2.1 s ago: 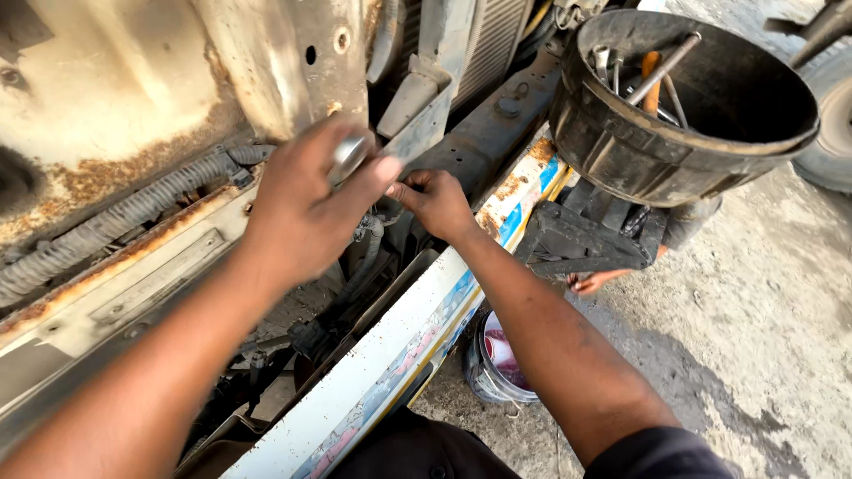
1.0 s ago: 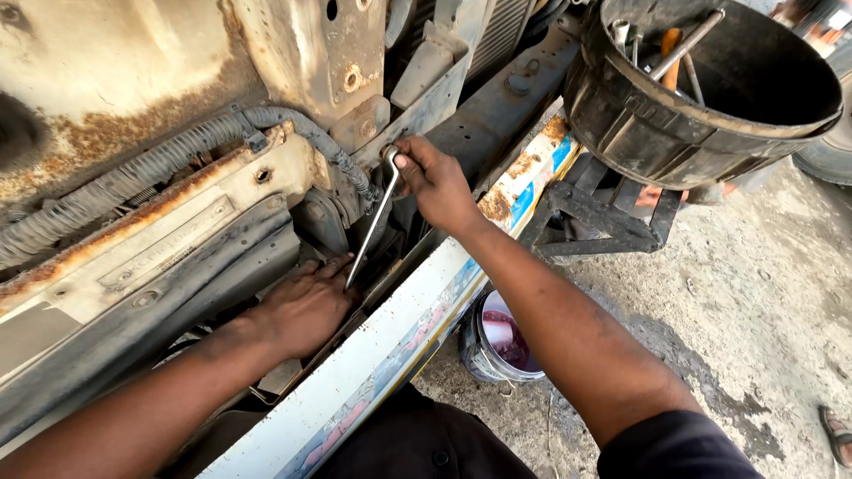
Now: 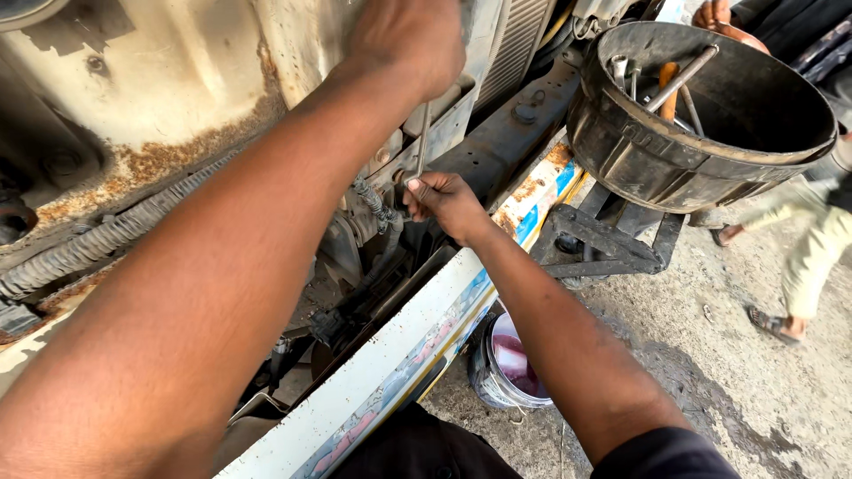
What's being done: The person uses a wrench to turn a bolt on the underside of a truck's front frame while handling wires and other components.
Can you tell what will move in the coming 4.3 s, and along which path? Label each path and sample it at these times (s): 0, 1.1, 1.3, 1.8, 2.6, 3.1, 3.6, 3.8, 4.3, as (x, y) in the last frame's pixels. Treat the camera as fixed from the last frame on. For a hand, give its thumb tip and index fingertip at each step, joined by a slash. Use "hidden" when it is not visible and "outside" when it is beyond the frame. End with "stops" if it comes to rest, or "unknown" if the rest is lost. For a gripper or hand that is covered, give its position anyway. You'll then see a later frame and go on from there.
silver offset ring wrench: (425, 122) (374, 231) (381, 237) (364, 242) (370, 175) (346, 255) (368, 248) (364, 255) (374, 193)
left hand: (434, 43)/(437, 33) (325, 318)/(331, 311) (338, 321)/(333, 318) (336, 299)/(344, 291) (389, 166)/(395, 151) (297, 321)/(319, 284) (334, 321)/(342, 303) (335, 328)/(331, 314) (371, 205)/(373, 181)
right hand: (411, 182)/(410, 203) (405, 186)/(400, 193) (404, 186)/(398, 191) (408, 195)/(403, 198) (401, 192)/(401, 201) (399, 193)/(397, 196) (406, 186)/(406, 172) (403, 188)/(405, 181) (404, 196)/(403, 195)

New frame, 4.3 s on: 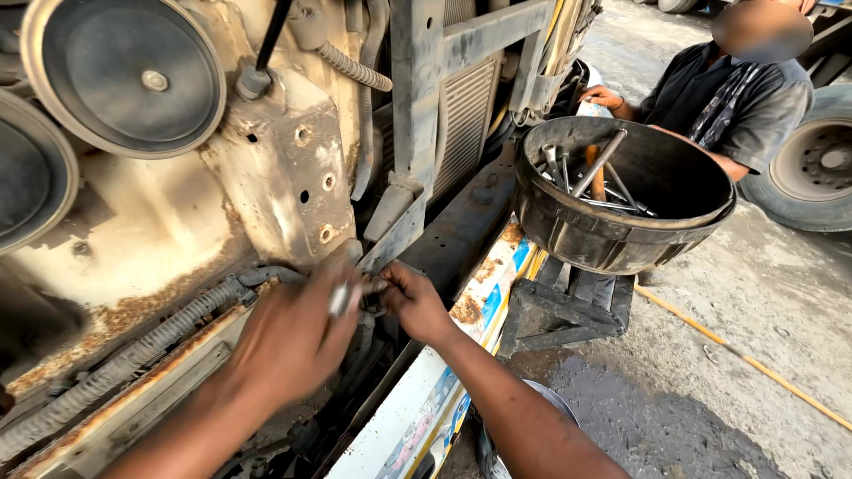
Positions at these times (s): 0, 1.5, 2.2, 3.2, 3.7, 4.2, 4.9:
silver offset ring wrench: (353, 293) (402, 231) (334, 354) (389, 250) (343, 316) (340, 356) (386, 352)
left hand: (347, 309)/(349, 286) (416, 175)/(414, 147) (293, 425)/(317, 386) (394, 191)/(379, 189) (338, 313)/(335, 305) (290, 424)/(321, 393) (369, 361)/(359, 328)
right hand: (383, 287)/(383, 287) (380, 283)/(389, 297) (377, 285)/(377, 291) (385, 283)/(383, 300) (381, 289)/(385, 302) (378, 284)/(382, 288) (399, 347)/(400, 332)

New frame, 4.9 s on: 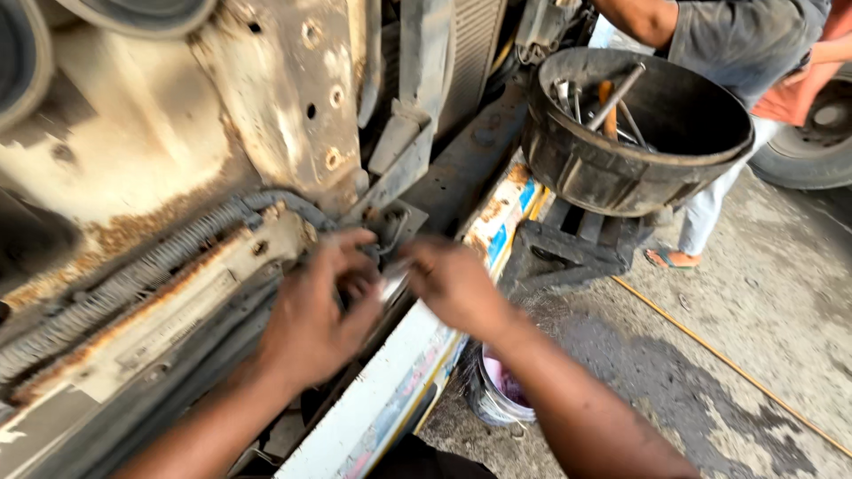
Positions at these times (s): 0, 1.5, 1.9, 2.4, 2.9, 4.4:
silver offset ring wrench: (390, 281) (361, 155) (367, 159) (361, 169) (350, 184) (286, 322)
left hand: (373, 288)/(362, 256) (339, 248)/(314, 256) (350, 245)/(309, 250) (346, 244)/(310, 246) (343, 245)/(309, 248) (355, 247)/(325, 274)
right hand: (402, 277)/(404, 263) (338, 151)/(341, 172) (337, 167)/(338, 181) (465, 76)/(431, 74) (360, 45)/(330, 106) (156, 459)/(199, 420)

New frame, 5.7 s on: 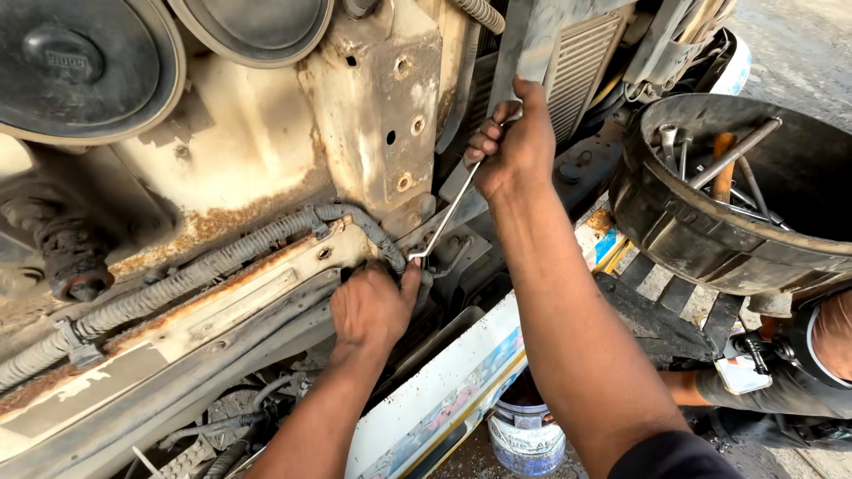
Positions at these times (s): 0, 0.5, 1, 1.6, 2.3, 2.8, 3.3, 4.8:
silver offset ring wrench: (461, 194) (420, 202) (426, 199) (439, 199) (454, 198) (357, 288) (445, 212) (459, 195)
right hand: (523, 73)/(511, 116) (454, 78)/(449, 122) (428, 100)/(448, 141) (370, 235)/(369, 225) (511, 81)/(514, 122) (280, 310)/(308, 325) (473, 114)/(469, 166) (505, 84)/(507, 135)

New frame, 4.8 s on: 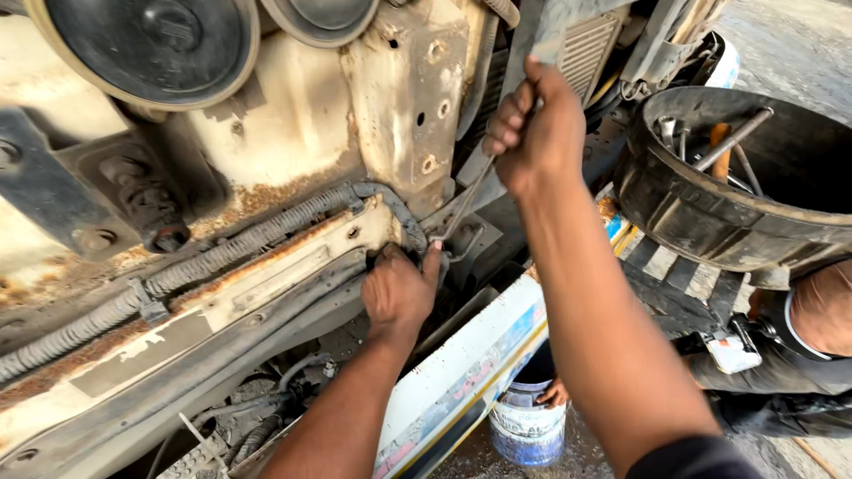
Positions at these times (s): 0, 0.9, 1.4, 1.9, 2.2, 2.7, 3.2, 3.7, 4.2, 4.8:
silver offset ring wrench: (482, 176) (485, 178) (387, 272) (474, 180) (486, 180) (489, 181) (491, 182) (494, 183) (482, 184) (400, 280)
right hand: (530, 69)/(532, 115) (541, 75)/(541, 111) (310, 324)/(316, 318) (504, 82)/(510, 114) (550, 88)/(542, 115) (396, 195)/(413, 214) (447, 178)/(443, 197) (562, 85)/(555, 121) (542, 79)/(546, 120) (303, 327)/(318, 335)

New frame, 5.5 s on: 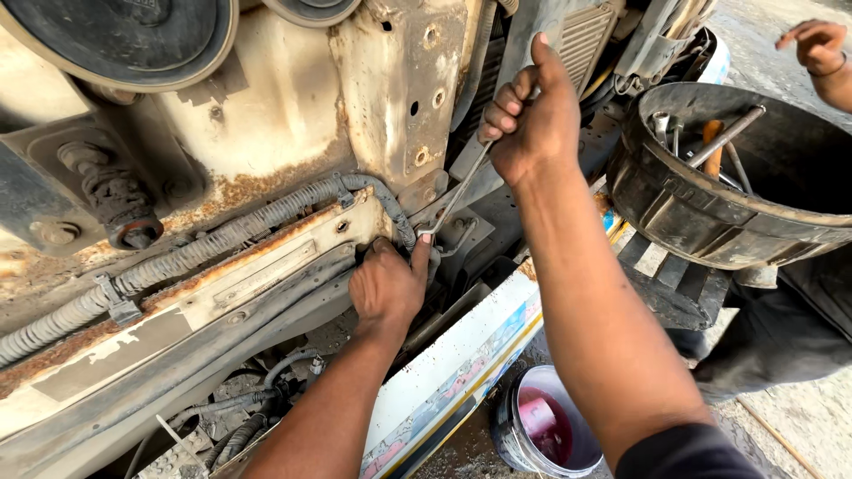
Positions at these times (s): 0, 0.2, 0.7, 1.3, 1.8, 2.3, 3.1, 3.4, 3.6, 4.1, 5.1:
silver offset ring wrench: (473, 169) (469, 167) (381, 267) (484, 170) (485, 176) (391, 258) (485, 182) (485, 191) (484, 191) (369, 278) (482, 174)
left hand: (427, 241)/(393, 263) (428, 241)/(390, 258) (436, 235)/(395, 249) (432, 242)/(391, 254) (427, 240)/(387, 253) (439, 250)/(408, 245) (435, 246)/(392, 261) stops
right hand: (544, 42)/(535, 98) (520, 27)/(518, 89) (305, 300)/(329, 291) (547, 44)/(551, 93) (560, 65)/(551, 111) (335, 288)/(356, 291) (545, 81)/(538, 114) (550, 115)/(543, 138) (546, 106)/(549, 132) (259, 348)/(289, 349) (535, 60)/(531, 101)

